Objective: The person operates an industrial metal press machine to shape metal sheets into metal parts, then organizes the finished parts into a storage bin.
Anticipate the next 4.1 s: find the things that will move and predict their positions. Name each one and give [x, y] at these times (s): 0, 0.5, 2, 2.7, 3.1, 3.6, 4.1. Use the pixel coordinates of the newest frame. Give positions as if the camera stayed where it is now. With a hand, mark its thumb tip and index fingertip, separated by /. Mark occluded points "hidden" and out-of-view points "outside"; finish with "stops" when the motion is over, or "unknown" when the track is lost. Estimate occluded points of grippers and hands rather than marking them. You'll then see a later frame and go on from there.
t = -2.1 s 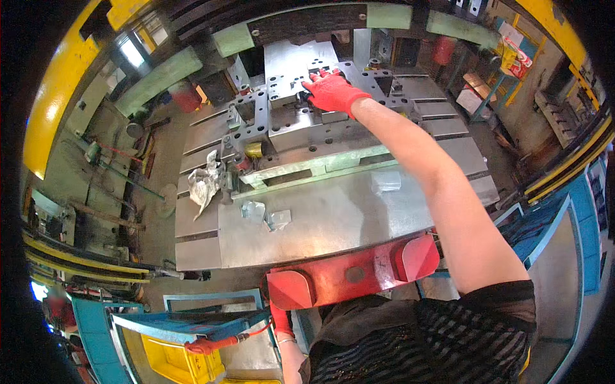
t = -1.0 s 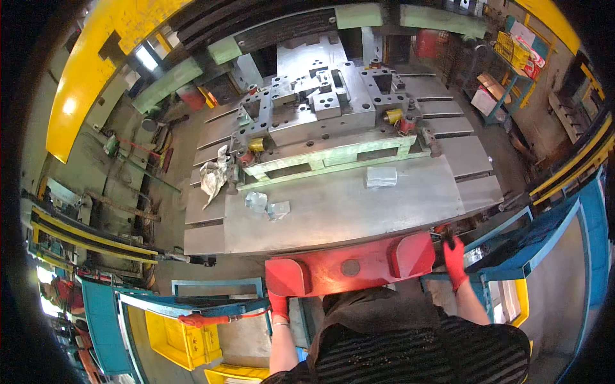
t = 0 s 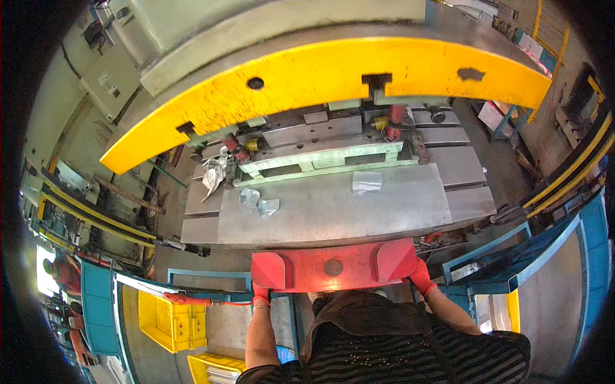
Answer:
small metal sheet part: [305, 90] [305, 90] [251, 154] [253, 227] [269, 205] stops
left hand: [264, 274]/[263, 268] [251, 274]/[251, 271] [242, 157]/[231, 150] [248, 227]/[240, 221] [267, 209]/[252, 199] [268, 220]/[246, 208] [255, 218]/[243, 210]
right hand: [401, 272]/[407, 260] [407, 269]/[411, 260] [429, 265]/[435, 257] [387, 231]/[390, 220] [387, 233]/[393, 221] [378, 235]/[385, 223] [379, 196]/[385, 176]

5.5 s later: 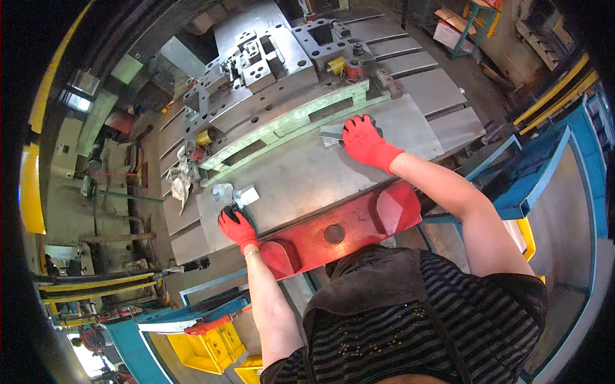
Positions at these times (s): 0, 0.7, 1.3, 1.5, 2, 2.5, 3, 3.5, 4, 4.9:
small metal sheet part: [334, 132] [297, 145] [248, 115] [227, 83] [225, 69] [224, 57] [222, 86] [212, 66] [235, 46] [232, 61]
right hand: [351, 142]/[351, 135] [321, 142]/[312, 141] [280, 112]/[267, 104] [253, 73]/[240, 68] [237, 67]/[236, 61] [243, 51]/[240, 46] [247, 82]/[244, 75] [238, 66]/[235, 56] [258, 44]/[254, 37] [251, 57]/[249, 55]

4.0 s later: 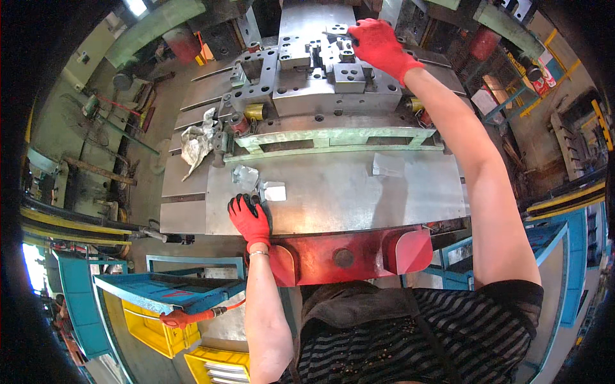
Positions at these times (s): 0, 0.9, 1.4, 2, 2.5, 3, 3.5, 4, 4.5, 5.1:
small metal sheet part: [337, 35] [321, 47] [323, 52] [338, 52] [338, 52] [338, 52] [338, 52] [338, 52] [329, 53] [279, 113]
left hand: [258, 205]/[243, 195] [259, 204]/[244, 196] [259, 205]/[245, 196] [238, 248]/[226, 243] [255, 270]/[253, 262] [252, 260]/[254, 252] [254, 257]/[248, 249] [228, 251]/[222, 251] [312, 76]/[298, 63] [265, 111]/[255, 105]
right hand: [355, 45]/[353, 36] [336, 52]/[335, 50] [330, 57]/[330, 50] [450, 213]/[455, 201] [411, 252]/[410, 245] [410, 252]/[410, 244] [405, 254]/[407, 242] [413, 251]/[414, 245] [418, 275]/[419, 271] [436, 287]/[441, 279]

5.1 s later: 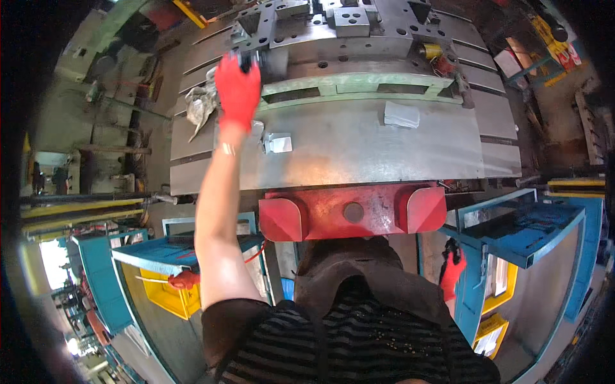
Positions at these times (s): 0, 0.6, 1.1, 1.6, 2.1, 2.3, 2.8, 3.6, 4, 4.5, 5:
small metal sheet part: [267, 63] [266, 146] hidden hidden hidden hidden hidden hidden hidden hidden hidden
stack of bent metal parts: [278, 145] [278, 145] [268, 146] [262, 157] [259, 163] [255, 162] [254, 173] [268, 172] [298, 150] [292, 154] [278, 157]
left hand: [260, 63]/[248, 59] [275, 150]/[250, 148] [280, 155]/[264, 150] [280, 172]/[262, 158] [279, 170]/[257, 157] [275, 171]/[251, 155] [279, 183]/[256, 166] [266, 174]/[249, 155] [274, 140]/[269, 129] [285, 165]/[283, 153] [273, 166]/[272, 153]
right hand: [449, 251]/[454, 242] [328, 179]/[322, 153] [292, 156]/[276, 131] [288, 169]/[273, 141] [284, 168]/[270, 146] [279, 167]/[265, 148] [278, 179]/[259, 162] [295, 176]/[283, 157] [315, 157]/[310, 143] [308, 163]/[305, 144] [295, 164]/[285, 143]

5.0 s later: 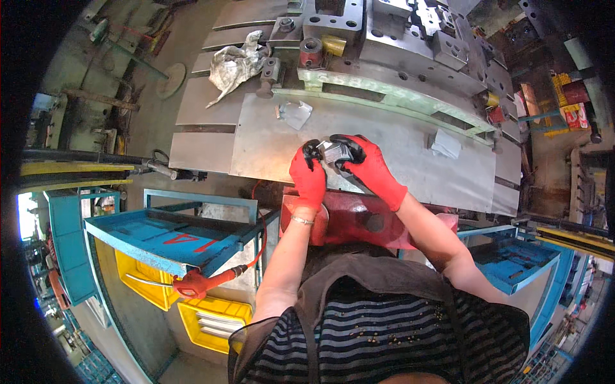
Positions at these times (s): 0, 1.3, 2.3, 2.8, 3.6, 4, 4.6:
stack of bent metal parts: [333, 153] [316, 164] [343, 155] [333, 168] stops
left hand: [313, 158]/[316, 144] [322, 176]/[307, 150] [319, 174]/[304, 149] [318, 160]/[313, 148] [334, 188]/[319, 155] [337, 178]/[323, 155] [341, 181]/[324, 156]
right hand: [344, 164]/[339, 139] [331, 173]/[317, 146] [352, 163]/[351, 144] [346, 175]/[336, 156] [340, 177]/[336, 155] [327, 129]/[329, 117] [303, 111]/[289, 95]

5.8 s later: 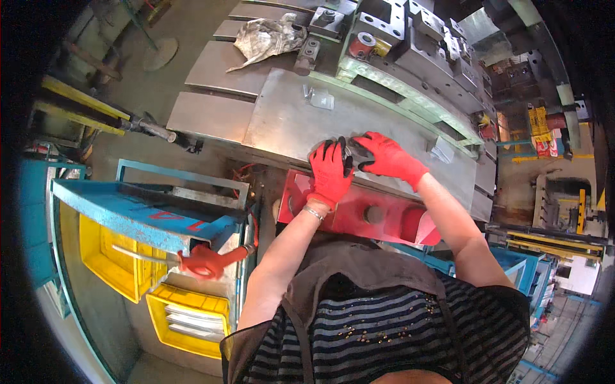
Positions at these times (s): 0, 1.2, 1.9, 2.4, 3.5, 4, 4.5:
stack of bent metal parts: [356, 154] [258, 289] [187, 300] [182, 288] [185, 276] [190, 296] [184, 295]
left hand: [350, 165]/[341, 141] [245, 308]/[228, 307] [207, 337]/[200, 344] stops
right hand: [362, 164]/[354, 140] [267, 278]/[252, 267] [190, 293]/[186, 291] [189, 288]/[189, 285] [196, 276]/[194, 273] [210, 296]/[206, 294] [199, 284]/[196, 281]

